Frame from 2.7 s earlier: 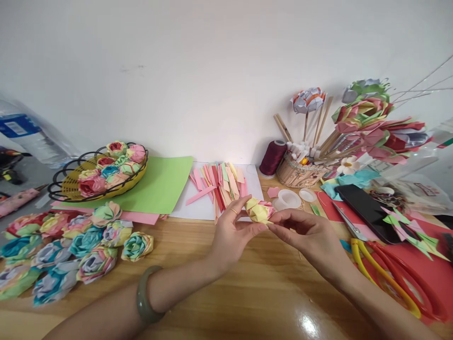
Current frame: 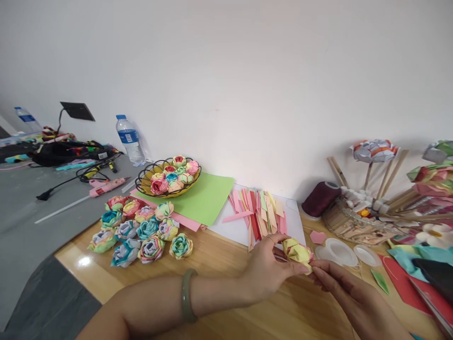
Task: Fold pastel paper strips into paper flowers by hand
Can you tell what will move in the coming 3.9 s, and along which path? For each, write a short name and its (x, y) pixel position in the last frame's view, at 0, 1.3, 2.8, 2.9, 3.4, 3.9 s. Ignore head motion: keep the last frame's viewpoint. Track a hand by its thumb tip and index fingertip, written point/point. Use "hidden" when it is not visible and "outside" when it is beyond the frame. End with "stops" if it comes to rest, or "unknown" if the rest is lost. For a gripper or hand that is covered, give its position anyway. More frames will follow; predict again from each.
yellow and pink paper flower: (298, 253) (297, 257) (305, 258) (306, 259) (304, 259) (308, 262)
left hand: (313, 272)/(293, 241) (313, 275)/(291, 244) (311, 280)/(294, 241) (310, 279)/(293, 240) (306, 279)/(297, 242) (309, 282)/(298, 243)
right hand: (311, 271)/(307, 275) (315, 273)/(314, 289) (318, 275)/(314, 286) (319, 274)/(314, 286) (315, 276)/(310, 284) (313, 278)/(317, 292)

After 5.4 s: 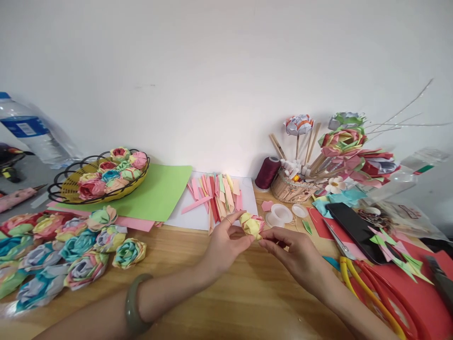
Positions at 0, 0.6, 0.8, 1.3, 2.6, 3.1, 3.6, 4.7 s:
yellow and pink paper flower: (253, 225) (256, 230) (255, 228) (251, 224) (251, 228) (251, 227) (254, 231) (243, 230)
left hand: (254, 237)/(244, 211) (257, 241)/(249, 215) (257, 241)/(249, 215) (256, 233)/(246, 214) (264, 244)/(247, 218) (261, 248)/(250, 211) (263, 251)/(254, 210) (229, 209)/(263, 227)
right hand: (260, 239)/(258, 246) (257, 242)/(261, 251) (259, 242)/(260, 250) (261, 240)/(262, 240) (269, 245)/(261, 244) (276, 242)/(271, 244) (273, 239)/(269, 222) (275, 231)/(269, 229)

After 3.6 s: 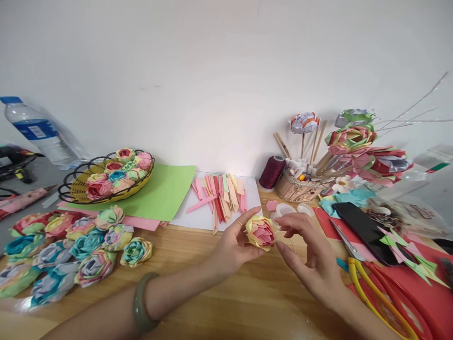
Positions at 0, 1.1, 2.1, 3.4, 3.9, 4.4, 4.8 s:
yellow and pink paper flower: (260, 231) (249, 230) (261, 256) (255, 225) (260, 227) stops
left hand: (270, 252)/(260, 209) (234, 208)/(269, 227) (258, 227)/(263, 261) (265, 238)/(248, 215) (269, 244)/(252, 216) (267, 242)/(250, 215) (265, 242)/(253, 215)
right hand: (280, 239)/(275, 222) (282, 231)/(276, 229) (265, 239)/(267, 251) (272, 238)/(270, 241) (279, 230)/(278, 234) (276, 238)/(270, 232) (271, 237)/(270, 242)

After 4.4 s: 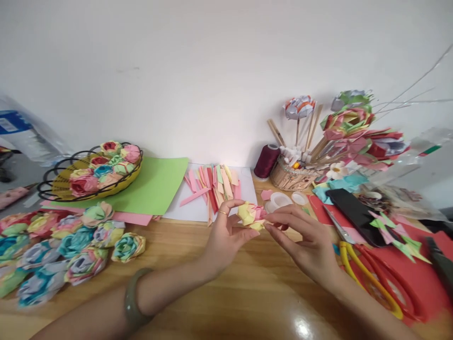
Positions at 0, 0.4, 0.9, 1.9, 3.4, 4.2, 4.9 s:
yellow and pink paper flower: (252, 215) (253, 217) (255, 217) (256, 217) (259, 223) stops
left hand: (260, 231)/(244, 205) (258, 231)/(247, 205) (260, 233)/(251, 207) (260, 231)/(252, 207) (264, 241)/(254, 212) stops
right hand: (270, 226)/(264, 221) (265, 225)/(263, 231) (269, 226)/(264, 233) (272, 228)/(266, 232) (266, 232)/(267, 239) (264, 233)/(269, 241) (263, 229)/(266, 236)

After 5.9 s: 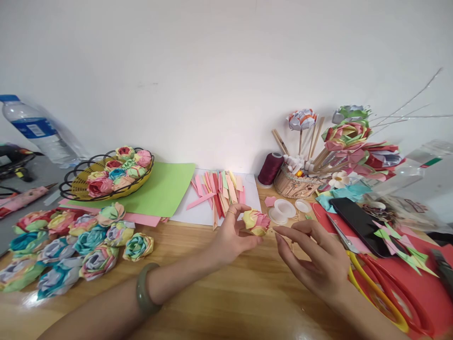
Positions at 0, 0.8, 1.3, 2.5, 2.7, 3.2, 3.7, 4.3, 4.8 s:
left hand: (264, 240)/(250, 214) (265, 241)/(247, 212) (262, 241)/(255, 203) (255, 225)/(256, 206) (255, 224)/(254, 207) (254, 225)/(256, 208) (260, 233)/(256, 204) (264, 238)/(259, 207) (265, 236)/(260, 209)
right hand: (281, 236)/(271, 228) (281, 232)/(274, 215) (272, 225)/(271, 220) (282, 231)/(273, 222) (281, 234)/(271, 224) (275, 231)/(272, 227) (274, 232)/(268, 227) (274, 232)/(270, 237) (276, 232)/(270, 233)

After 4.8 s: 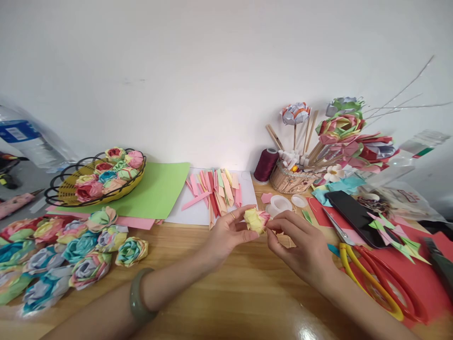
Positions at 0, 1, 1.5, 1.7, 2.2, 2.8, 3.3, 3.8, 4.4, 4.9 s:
right hand: (272, 229)/(266, 231) (264, 228)/(265, 238) (267, 231)/(264, 242) (266, 231)/(265, 240) (263, 232)/(265, 241) (264, 231)/(264, 240) (260, 238)/(267, 243) (264, 233)/(260, 242) (260, 232)/(269, 244) (261, 231)/(263, 241)

